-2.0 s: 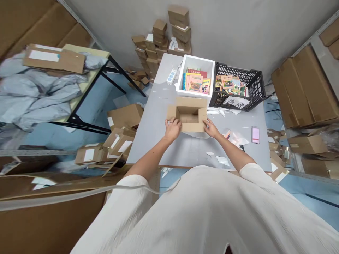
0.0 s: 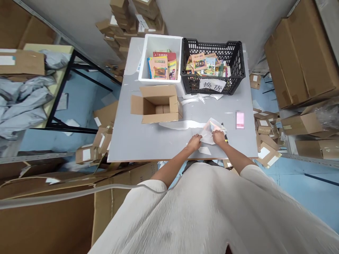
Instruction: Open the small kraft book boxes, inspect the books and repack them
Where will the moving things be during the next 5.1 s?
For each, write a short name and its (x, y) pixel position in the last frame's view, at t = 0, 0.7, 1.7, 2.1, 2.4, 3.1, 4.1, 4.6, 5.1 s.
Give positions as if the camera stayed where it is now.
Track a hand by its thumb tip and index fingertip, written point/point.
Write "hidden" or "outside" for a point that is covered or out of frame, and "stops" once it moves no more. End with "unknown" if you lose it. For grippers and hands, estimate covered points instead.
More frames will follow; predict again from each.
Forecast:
translucent white wrapping sheet: (211, 131) (203, 128) (202, 128) (205, 127) (204, 127) (202, 124) (166, 108) (168, 104) (170, 103)
left hand: (199, 142)/(202, 139) (198, 131)/(201, 128) (197, 132)/(200, 129) (198, 145)/(200, 136) (197, 145)/(199, 137) (196, 121)/(199, 120) (151, 107)/(155, 104) (154, 108)/(159, 108) (159, 113)/(161, 112)
right hand: (214, 135)/(212, 134) (204, 133)/(199, 129) (210, 134)/(205, 128) (205, 143)/(204, 133) (205, 139)/(204, 138) (205, 120)/(202, 118) (163, 107)/(159, 105) (161, 114)/(163, 115) (166, 112)/(165, 111)

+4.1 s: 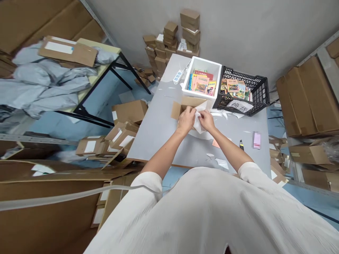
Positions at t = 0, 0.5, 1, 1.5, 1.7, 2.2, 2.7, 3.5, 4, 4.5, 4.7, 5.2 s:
translucent white wrapping sheet: (199, 118) (199, 115) (199, 113) (191, 115) stops
small peach picture book: (216, 143) (216, 143) (216, 143) (216, 143) (216, 143) (219, 142) (218, 143) (223, 141) (224, 143) (225, 141) (225, 140) (226, 138)
left hand: (193, 115)/(196, 113) (188, 116)/(191, 116) (191, 121)/(191, 120) (199, 119)/(200, 117) (210, 124)/(213, 122) (216, 149)/(220, 146) (215, 154)/(218, 146) (224, 142)/(220, 142) (222, 141)/(222, 136) (224, 141)/(223, 142) (223, 140)/(222, 140) (225, 139)/(223, 142)
right hand: (200, 117)/(196, 114) (196, 122)/(196, 123) (197, 121)/(195, 120) (210, 120)/(206, 117) (221, 126)/(218, 123) (226, 147)/(224, 143) (226, 147)/(225, 145) (226, 148)/(224, 146) (229, 145)/(227, 143) (232, 141)/(232, 139) (230, 143)/(230, 144) (226, 146)/(223, 144)

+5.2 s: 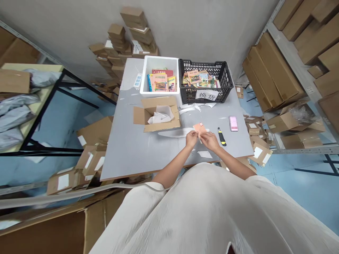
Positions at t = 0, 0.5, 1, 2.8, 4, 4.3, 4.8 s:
open kraft cardboard box: (159, 114) (159, 114) (159, 114) (158, 116) (164, 117) (165, 122) (158, 127)
translucent white wrapping sheet: (161, 116) (161, 116) (161, 116) (148, 117) (151, 120) stops
small peach picture book: (200, 130) (199, 133) (198, 130) (168, 83) stops
left hand: (199, 131)/(197, 134) (195, 132)/(194, 134) (198, 130)/(196, 134) (164, 110)/(165, 106) (155, 127)/(146, 117) (149, 129)/(145, 122) (143, 141)/(144, 138)

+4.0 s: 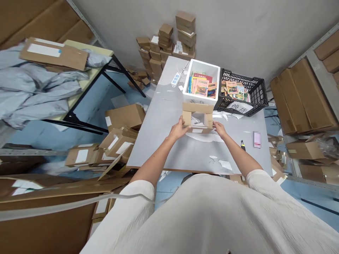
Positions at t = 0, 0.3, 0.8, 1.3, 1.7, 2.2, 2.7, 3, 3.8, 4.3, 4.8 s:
open kraft cardboard box: (198, 119) (198, 124) (193, 128) (162, 130) (120, 130) (113, 137) hidden hidden hidden hidden hidden
sealed kraft box with white label: hidden hidden hidden hidden hidden hidden hidden hidden (97, 239) (128, 209) (141, 201)
left hand: (189, 127)/(183, 116) (183, 128)/(181, 120) (179, 138)/(181, 136) (149, 149)/(150, 144) (109, 153)/(109, 148) (111, 162)/(113, 155) (104, 202)/(105, 194) (96, 223)/(94, 216) outside/(86, 253) (124, 225)/(126, 218) (138, 213)/(140, 208)
right hand: (213, 121)/(211, 123) (212, 125)/(212, 125) (207, 134)/(208, 132) (182, 136)/(182, 134) (142, 134)/(144, 130) (133, 140)/(133, 137) (117, 171)/(115, 171) (98, 194)/(97, 194) (99, 224)/(96, 224) (137, 198)/(136, 198) (149, 191)/(144, 192)

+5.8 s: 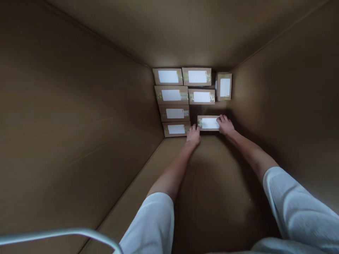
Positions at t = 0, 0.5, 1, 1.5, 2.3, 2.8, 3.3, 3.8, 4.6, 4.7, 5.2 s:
sealed kraft box with white label: (210, 123) (212, 127) (302, 179) outside outside outside stops
sealed kraft box with white label: (202, 97) (202, 97) (202, 97) (202, 97) (202, 97) (202, 97) (202, 97) (202, 97) (205, 107) (206, 109) (209, 112)
left hand: (198, 136)/(199, 126) (197, 139)/(193, 114) (240, 186)/(279, 130) unknown
right hand: (221, 130)/(217, 121) (227, 143)/(225, 124) (278, 196)/(308, 166) outside (336, 253)/outside outside (265, 166)/(264, 147) (222, 122)/(223, 111) (215, 118)/(217, 105) (214, 118)/(216, 105) (218, 124)/(218, 110)

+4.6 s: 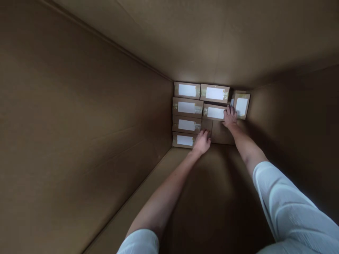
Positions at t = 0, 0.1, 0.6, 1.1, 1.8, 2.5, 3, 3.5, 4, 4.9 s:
sealed kraft box with white label: (215, 113) (215, 114) (216, 116) (209, 113) (225, 146) outside outside outside outside hidden
left hand: (209, 139)/(211, 131) (209, 140)/(211, 133) (208, 135)/(210, 128) (199, 126)/(200, 114) (195, 149)/(213, 131) (329, 253)/outside (323, 251)/outside outside (257, 169)/(266, 151) (211, 123)/(214, 115)
right hand: (220, 122)/(223, 112) (219, 122)/(223, 112) (221, 127)/(223, 116) (222, 126)/(220, 115) (235, 167)/(244, 148) outside outside outside (297, 201)/(298, 173) (231, 117)/(236, 113)

